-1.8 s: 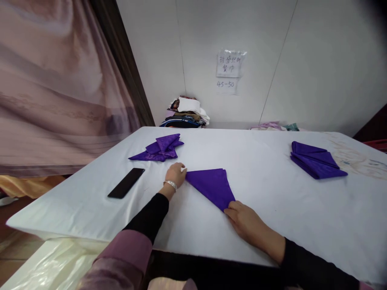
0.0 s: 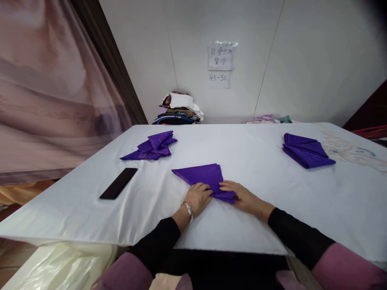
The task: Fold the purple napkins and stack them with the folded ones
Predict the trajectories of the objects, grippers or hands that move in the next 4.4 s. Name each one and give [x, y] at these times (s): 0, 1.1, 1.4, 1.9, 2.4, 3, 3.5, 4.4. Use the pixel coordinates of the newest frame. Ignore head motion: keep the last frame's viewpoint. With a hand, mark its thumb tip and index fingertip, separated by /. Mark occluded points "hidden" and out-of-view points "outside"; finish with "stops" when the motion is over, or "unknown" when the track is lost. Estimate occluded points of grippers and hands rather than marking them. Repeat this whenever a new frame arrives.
purple cloth napkin: [207, 176] [209, 189] [206, 187] [205, 185] [207, 186] [206, 179] [216, 193] [220, 191]
left hand: [211, 197]/[214, 193] [210, 196]/[204, 180] [205, 196]/[194, 178] [203, 196]/[195, 181] [203, 195]/[197, 183] [195, 184]/[193, 180] [205, 200]/[211, 201] [225, 200]/[226, 186]
right hand: [227, 201]/[220, 190] [203, 178]/[208, 181] [198, 175]/[204, 177] [194, 173]/[201, 175] [194, 175]/[193, 171] [196, 161]/[201, 158] [236, 190]/[234, 196] [239, 197]/[233, 197]

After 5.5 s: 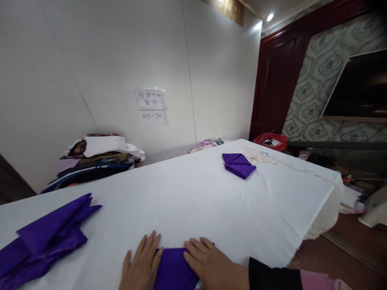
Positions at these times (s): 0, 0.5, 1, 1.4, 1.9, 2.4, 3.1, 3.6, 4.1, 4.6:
purple cloth napkin: [174, 267] [172, 268] [171, 269] [171, 274] [171, 275] [174, 279] [173, 283] [179, 284] [180, 284] [170, 269]
left hand: [156, 256]/[160, 237] [155, 250]/[156, 250] [154, 251]/[153, 251] [153, 251]/[148, 260] [146, 252]/[143, 263] [160, 256]/[158, 259] [145, 251]/[141, 263] [154, 255]/[150, 250] [138, 257]/[135, 272] [151, 247]/[145, 259]

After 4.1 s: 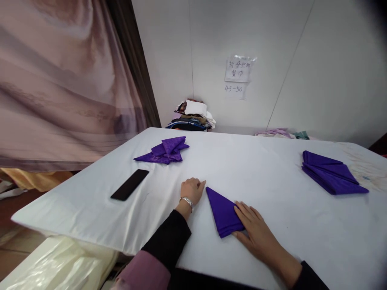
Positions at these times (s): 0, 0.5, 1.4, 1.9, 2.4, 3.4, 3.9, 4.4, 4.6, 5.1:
purple cloth napkin: [225, 215] [221, 203] [215, 182] [216, 183] [216, 185] [221, 183] [216, 185] [221, 182] [220, 180] [216, 173]
left hand: [205, 182]/[201, 189] [212, 183]/[207, 186] [205, 168]/[202, 162] [199, 169]/[206, 164] [197, 170]/[203, 167] [224, 186]/[224, 175] [208, 174]/[206, 168] [232, 197]/[228, 180] [224, 190]/[225, 179] [223, 188]/[227, 182]
right hand: [235, 231]/[233, 207] [227, 216]/[228, 196] [221, 191]/[222, 176] [224, 191]/[221, 178] [228, 184]/[226, 176] [222, 192]/[220, 178] [225, 186]/[222, 178] [231, 181]/[229, 176] [231, 182]/[229, 178] [230, 181]/[227, 173]

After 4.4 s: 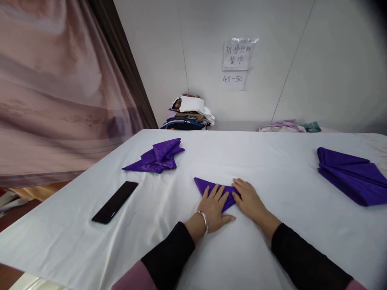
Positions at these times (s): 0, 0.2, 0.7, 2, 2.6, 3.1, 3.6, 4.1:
purple cloth napkin: [221, 194] [221, 191] [215, 182] [214, 186] [214, 188] [210, 188] [212, 197] [213, 197]
left hand: [234, 215]/[229, 192] [226, 204]/[226, 190] [224, 201]/[229, 194] [202, 195]/[208, 194] [208, 191]/[207, 182] [202, 187]/[199, 172] [201, 193]/[205, 174] [205, 188]/[204, 174]
right hand: [234, 192]/[231, 185] [234, 193]/[231, 187] [232, 192]/[229, 182] [230, 196]/[223, 189] [229, 196]/[224, 195] [225, 188]/[225, 175] [224, 188]/[215, 191] [220, 202]/[216, 197]

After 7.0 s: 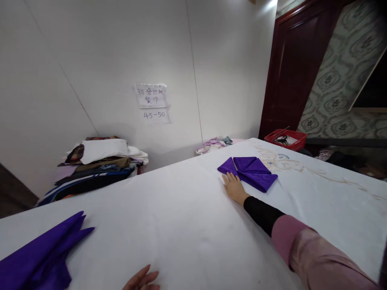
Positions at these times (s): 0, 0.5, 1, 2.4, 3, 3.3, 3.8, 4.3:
purple cloth napkin: [39, 251] [39, 251] [39, 251] [39, 251] [43, 260] [138, 260] [159, 277] [169, 271]
right hand: [225, 186]/[223, 176] [233, 195]/[232, 186] outside outside unknown

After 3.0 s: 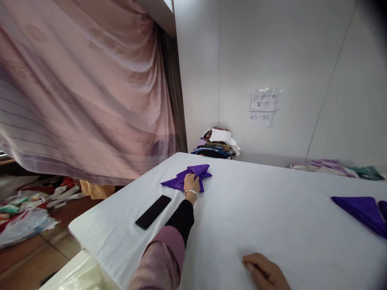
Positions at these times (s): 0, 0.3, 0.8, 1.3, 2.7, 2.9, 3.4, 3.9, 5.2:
purple cloth napkin: [197, 172] [231, 203] [243, 222] [248, 227] [258, 225] [259, 226] [257, 225] [255, 226] [262, 243]
left hand: [200, 176]/[199, 174] [249, 226]/[251, 227] [278, 287]/[280, 275] [245, 238]/[243, 231] [214, 206]/[213, 208] [216, 206]/[215, 209] outside [272, 272]/[267, 281] [259, 246]/[257, 251]

